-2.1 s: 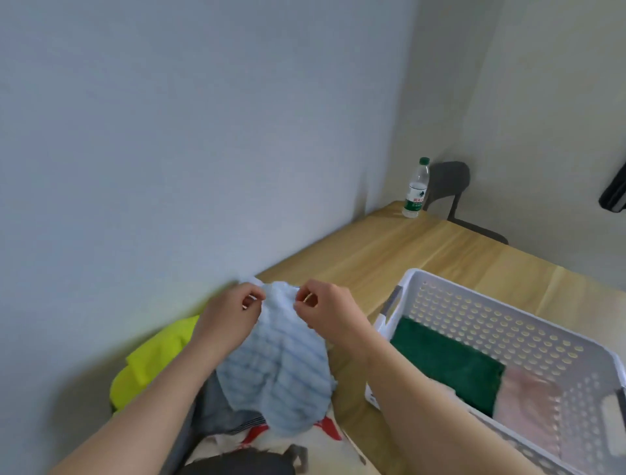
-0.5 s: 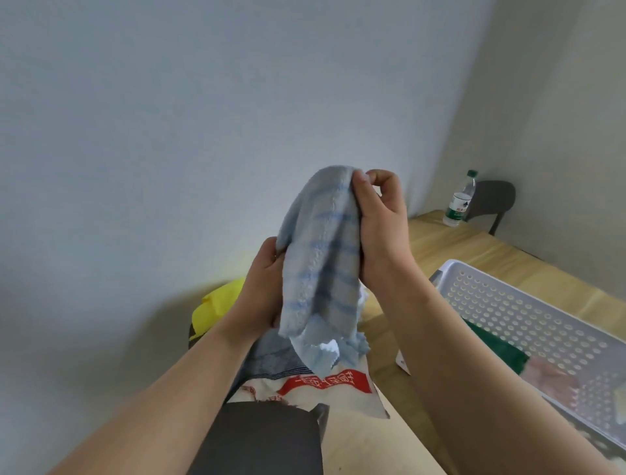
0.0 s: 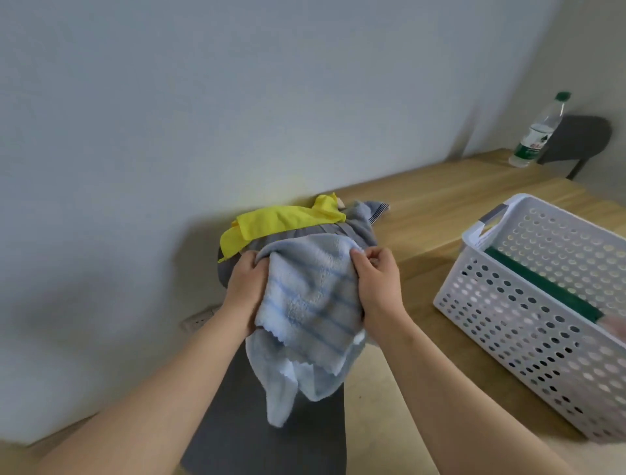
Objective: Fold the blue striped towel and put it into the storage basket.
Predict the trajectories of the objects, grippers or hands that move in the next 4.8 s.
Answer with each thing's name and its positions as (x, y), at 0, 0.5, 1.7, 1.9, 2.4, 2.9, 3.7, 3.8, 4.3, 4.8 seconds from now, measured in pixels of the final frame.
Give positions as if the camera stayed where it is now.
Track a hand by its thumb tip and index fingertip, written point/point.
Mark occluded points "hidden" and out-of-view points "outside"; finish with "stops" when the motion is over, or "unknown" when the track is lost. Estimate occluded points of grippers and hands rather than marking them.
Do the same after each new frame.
light blue striped towel: (308, 311) (287, 383) (271, 435) (276, 446) (276, 432) (281, 443) (280, 432) (276, 434) (277, 436) (274, 446)
left hand: (268, 251)/(276, 260) (274, 344)/(276, 348) (243, 396)/(253, 398) (268, 394)/(258, 382) (266, 406)/(268, 408) (230, 402)/(226, 387) (261, 416)/(251, 389) (261, 412)/(250, 387) (266, 443)/(266, 422) (248, 413)/(259, 393)
right hand: (354, 244)/(359, 254) (308, 352)/(313, 360) (324, 394)/(319, 384) (293, 418)/(301, 394) (293, 410)/(299, 424) (325, 433)/(329, 430) (318, 407)/(316, 391) (290, 421)/(290, 408) (290, 443)/(293, 431) (289, 425)/(289, 417)

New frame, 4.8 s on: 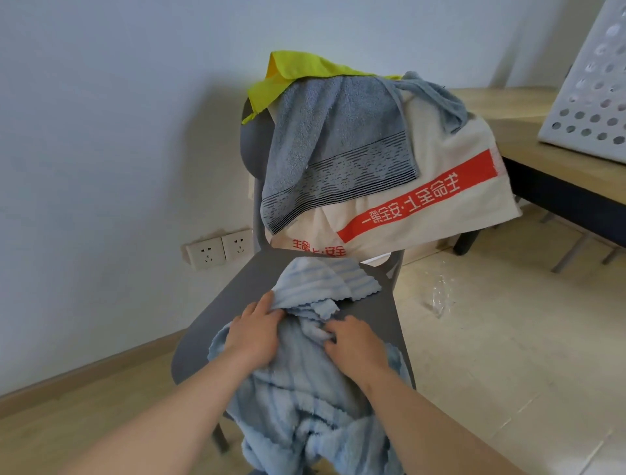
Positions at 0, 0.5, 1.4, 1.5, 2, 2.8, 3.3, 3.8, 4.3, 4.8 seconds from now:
light blue striped towel: (305, 367) (311, 370) (319, 357) (320, 340) (321, 348) (319, 348) (320, 336) (329, 352) (335, 380) (319, 363)
left hand: (270, 323)/(283, 304) (288, 310)/(293, 293) (287, 279)/(290, 282) (266, 252)/(273, 254) (309, 311)/(309, 297) (304, 286)/(289, 292) (299, 304)/(298, 273) (307, 317)/(310, 306) (306, 470)/(322, 414) (261, 339)/(271, 336)
right hand: (329, 333)/(326, 330) (313, 330)/(318, 301) (349, 290)/(349, 298) (369, 259)/(363, 264) (334, 304)/(332, 301) (343, 297)/(344, 295) (332, 289)/(338, 275) (350, 313)/(350, 303) outside/(359, 449) (376, 346)/(370, 339)

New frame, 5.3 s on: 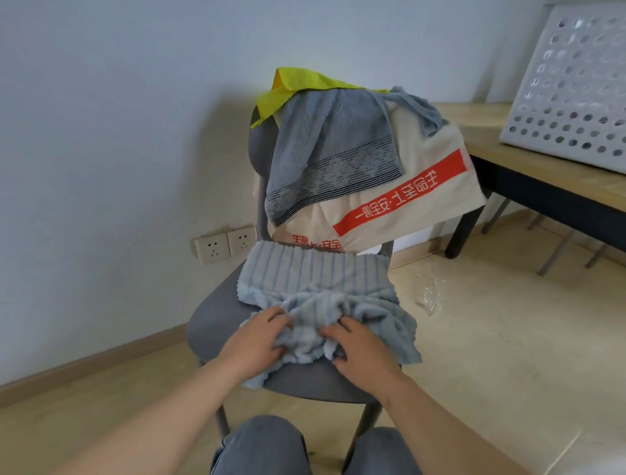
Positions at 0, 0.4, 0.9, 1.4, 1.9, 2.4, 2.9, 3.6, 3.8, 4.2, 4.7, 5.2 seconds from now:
light blue striped towel: (321, 306) (320, 306) (315, 311) (317, 339) (326, 368) (311, 412) (312, 366) (315, 316) (313, 302) (317, 313) (311, 310) (315, 313)
left hand: (285, 342)/(291, 323) (266, 305)/(277, 288) (272, 327)/(282, 329) (243, 264)/(269, 267) (218, 194)/(245, 200) (196, 333)/(190, 315) (238, 267)/(235, 275) (267, 231)/(264, 241) (273, 220)/(273, 223) (276, 237)/(274, 230) (266, 288)/(261, 279) (245, 348)/(224, 340)
right hand: (328, 348)/(318, 326) (373, 310)/(378, 295) (336, 322)/(336, 326) (389, 257)/(378, 260) (471, 196)/(499, 234) (442, 250)/(444, 281) (399, 260)/(395, 275) (381, 235)/(377, 239) (380, 223)/(378, 227) (374, 247)/(376, 242) (354, 286)/(353, 276) (376, 352)/(402, 346)

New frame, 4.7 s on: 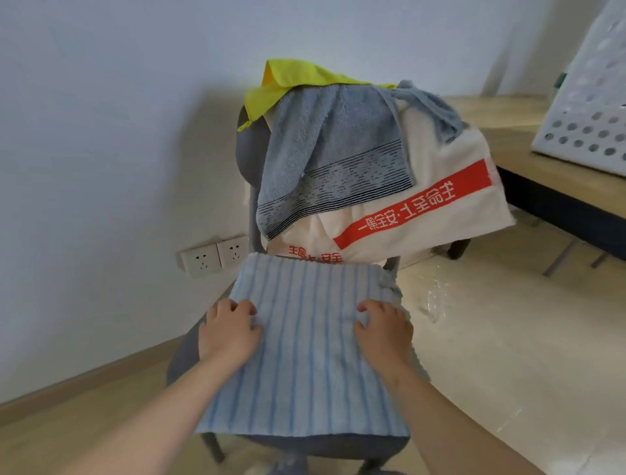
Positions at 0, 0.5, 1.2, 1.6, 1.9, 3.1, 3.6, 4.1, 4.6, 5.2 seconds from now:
light blue striped towel: (309, 345) (314, 353) (302, 369) (296, 389) (300, 358) (306, 328) (307, 314) (311, 317) (312, 316) (315, 335)
left hand: (257, 319)/(251, 307) (232, 399)/(208, 386) (175, 355)/(191, 344) (170, 371)/(175, 374) (192, 304)/(191, 310) (241, 293)/(242, 295) (221, 254)/(226, 254) (233, 293)/(229, 275) (232, 292)/(224, 266) (288, 346)/(286, 327)
right hand: (359, 316)/(357, 303) (386, 401)/(415, 388) (393, 395)/(398, 395) (408, 418)/(409, 422) (402, 350)/(402, 356) (348, 341)/(355, 300) (399, 271)/(394, 272) (381, 307)/(400, 295) (388, 299)/(400, 278) (353, 340)/(346, 324)

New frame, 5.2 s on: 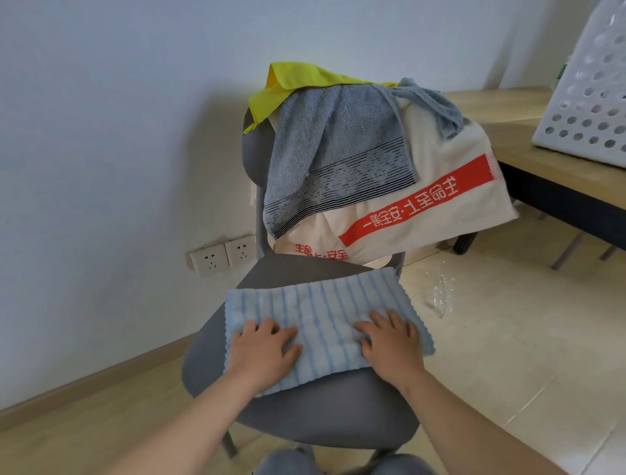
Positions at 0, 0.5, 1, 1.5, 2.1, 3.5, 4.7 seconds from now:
light blue striped towel: (323, 328) (320, 338) (315, 347) (314, 347) (311, 361) (318, 321) (315, 335)
left hand: (298, 339)/(295, 322) (291, 310)/(292, 284) (272, 310)/(259, 305) (291, 318)/(281, 320) (279, 326)/(278, 318) (272, 290)/(270, 276) (298, 315)/(297, 297)
right hand: (360, 333)/(353, 318) (353, 339)/(359, 337) (364, 319)/(379, 305) (350, 328)/(352, 327) (353, 324)/(358, 320) (357, 304)/(360, 302) (326, 321)/(332, 299)

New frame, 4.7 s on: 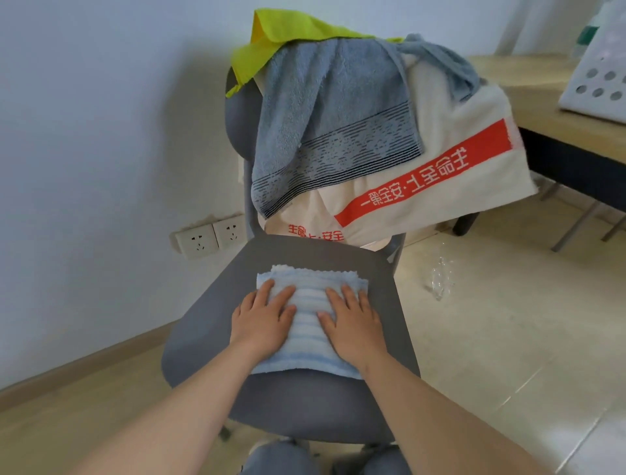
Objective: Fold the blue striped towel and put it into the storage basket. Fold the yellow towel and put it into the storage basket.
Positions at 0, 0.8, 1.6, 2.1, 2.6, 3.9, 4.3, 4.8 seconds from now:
light blue striped towel: (308, 321) (325, 384) (283, 105) outside outside outside outside outside
left hand: (290, 300)/(289, 280) (308, 362)/(283, 359) (228, 83)/(232, 107) outside outside outside outside outside
right hand: (320, 307)/(328, 283) (346, 364)/(358, 361) (329, 78)/(335, 88) outside outside outside outside outside

